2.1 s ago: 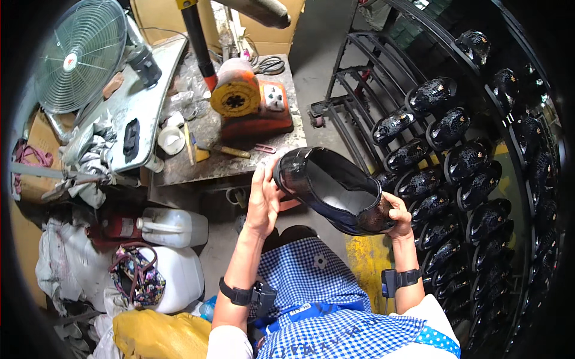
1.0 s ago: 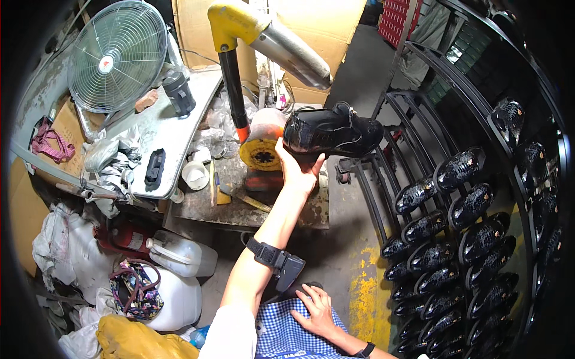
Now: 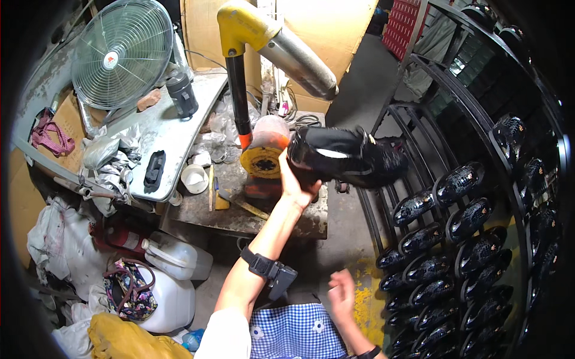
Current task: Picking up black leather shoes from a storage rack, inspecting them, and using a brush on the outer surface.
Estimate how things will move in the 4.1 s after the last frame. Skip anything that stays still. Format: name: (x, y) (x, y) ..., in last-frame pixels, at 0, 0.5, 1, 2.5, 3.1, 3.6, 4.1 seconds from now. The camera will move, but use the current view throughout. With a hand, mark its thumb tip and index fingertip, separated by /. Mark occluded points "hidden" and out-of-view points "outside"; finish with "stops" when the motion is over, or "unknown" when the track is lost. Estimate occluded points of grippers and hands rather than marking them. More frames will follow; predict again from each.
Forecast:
black leather shoe: (347, 157) (361, 212) (373, 156) (465, 200) hidden hidden hidden
left hand: (286, 146)/(308, 149) (297, 182)/(327, 192) (319, 268)/(330, 273) (325, 261)/(335, 250) (340, 296)/(343, 293) (346, 299)/(348, 294) (346, 299)/(348, 294)
right hand: (335, 290)/(342, 273) (423, 240)/(405, 230) (416, 181)/(404, 181) (468, 302)/(475, 261) unknown

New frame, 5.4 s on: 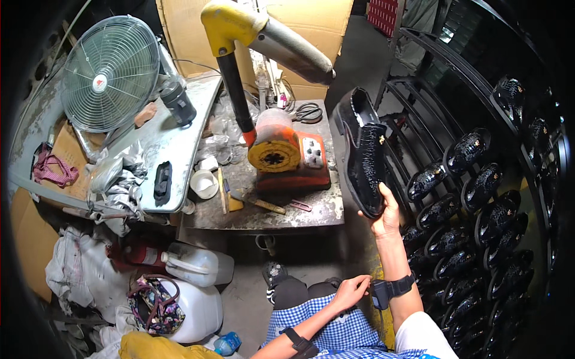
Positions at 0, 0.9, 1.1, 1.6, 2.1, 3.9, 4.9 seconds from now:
black leather shoe: (362, 151) (340, 121) (339, 122) (337, 130) (352, 123) (362, 120) (431, 209)
left hand: (368, 280)/(372, 276) (368, 277)/(368, 278) (368, 278)/(369, 277) (366, 281)/(369, 278) (366, 278)/(368, 276) (367, 277)/(369, 277) (322, 248)/(339, 238)
right hand: (384, 184)/(372, 183) (361, 136)/(346, 136) (360, 136)/(344, 137) (349, 164)/(375, 144) (366, 160)/(391, 141) (376, 152)/(404, 132) (474, 286)/(479, 241)

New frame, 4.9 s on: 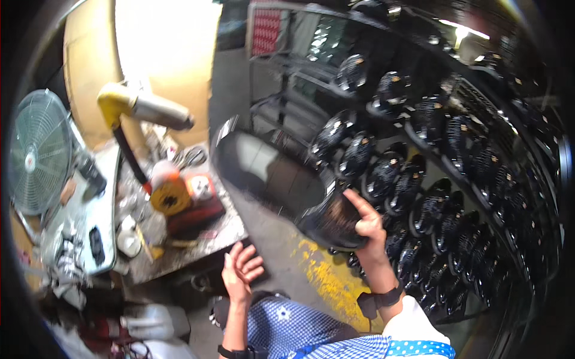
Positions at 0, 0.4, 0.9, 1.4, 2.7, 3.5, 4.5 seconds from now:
black leather shoe: (287, 188) (446, 16) (483, 65) hidden hidden hidden hidden
black leather shoe: (492, 70) (492, 70) (490, 87) (484, 111) (231, 168) (211, 149) (209, 155)
left hand: (227, 255)/(241, 246) (293, 272)/(299, 271) (292, 271)/(298, 270) (297, 273)/(300, 270) (335, 275)/(334, 274) (337, 275)/(337, 274) (333, 273)/(334, 273)
right hand: (363, 228)/(350, 193) (447, 21)/(456, 37) (489, 57)/(490, 72) (504, 128)/(488, 107) (260, 177)/(248, 181) (232, 152)/(222, 158) (225, 174)/(239, 152)

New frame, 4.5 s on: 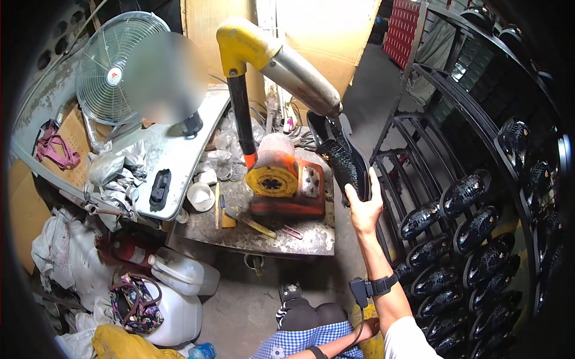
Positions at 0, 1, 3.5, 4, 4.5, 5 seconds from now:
black leather shoe: (340, 154) (377, 294) hidden hidden hidden hidden
black leather shoe: hidden hidden hidden (378, 233) (355, 188) (341, 153)
left hand: (381, 324)/(381, 323) (319, 267)/(337, 258) (375, 330)/(376, 328) (374, 334)/(376, 331) (376, 336)/(381, 334) (381, 330)/(383, 333)
right hand: (349, 186)/(373, 168) (412, 320)/(415, 287) unknown

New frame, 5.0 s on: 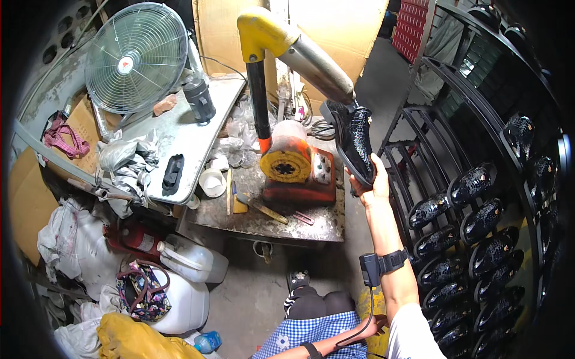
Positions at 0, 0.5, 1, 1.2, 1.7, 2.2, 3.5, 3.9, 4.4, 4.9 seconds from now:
black leather shoe: (352, 141) (357, 134) (351, 156) (364, 167) (379, 231) (394, 265) hidden hidden hidden hidden
black leather shoe: hidden hidden hidden hidden hidden hidden hidden (519, 252) (412, 223) (398, 195)
left hand: (387, 320)/(388, 323) (386, 320)/(387, 323) (383, 320)/(389, 320) (382, 320)/(388, 318) (371, 302)/(377, 299) (330, 255)/(342, 244) (371, 309)/(374, 307) (370, 310)/(373, 308) (380, 314)/(384, 314) (382, 316)/(382, 320)
right hand: (373, 153)/(358, 154) (378, 144)/(361, 145) (360, 187)/(383, 167) (374, 201)/(395, 181) (419, 272)/(402, 247) (429, 316)/(445, 274) unknown

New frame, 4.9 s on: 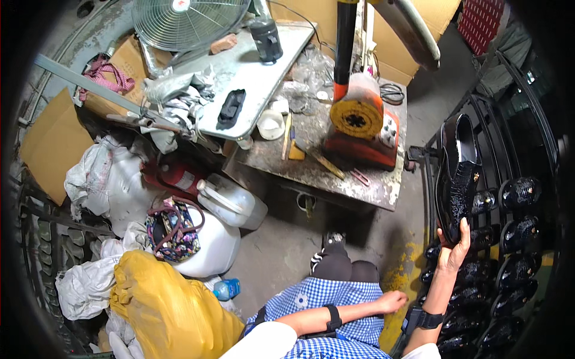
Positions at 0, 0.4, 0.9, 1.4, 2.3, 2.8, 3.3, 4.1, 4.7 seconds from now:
black leather shoe: (458, 178) (445, 153) (429, 123) (430, 109) (433, 110) (430, 215) (416, 250) (394, 249) (281, 258)
left hand: (405, 299)/(403, 303) (394, 312)/(393, 312) (401, 307)/(400, 308) (402, 302)/(400, 306) (401, 299)/(402, 301) (396, 249)/(403, 243) (407, 260)/(409, 242) (389, 269)/(364, 231) (280, 260)/(287, 249)
right hand: (464, 220)/(462, 214) (453, 190)/(447, 185) (448, 155)/(435, 148) (448, 132)/(434, 128) (441, 142)/(458, 132) (452, 263)/(442, 252) (423, 298)/(413, 286) (415, 295)/(406, 279) (339, 188)/(341, 181)

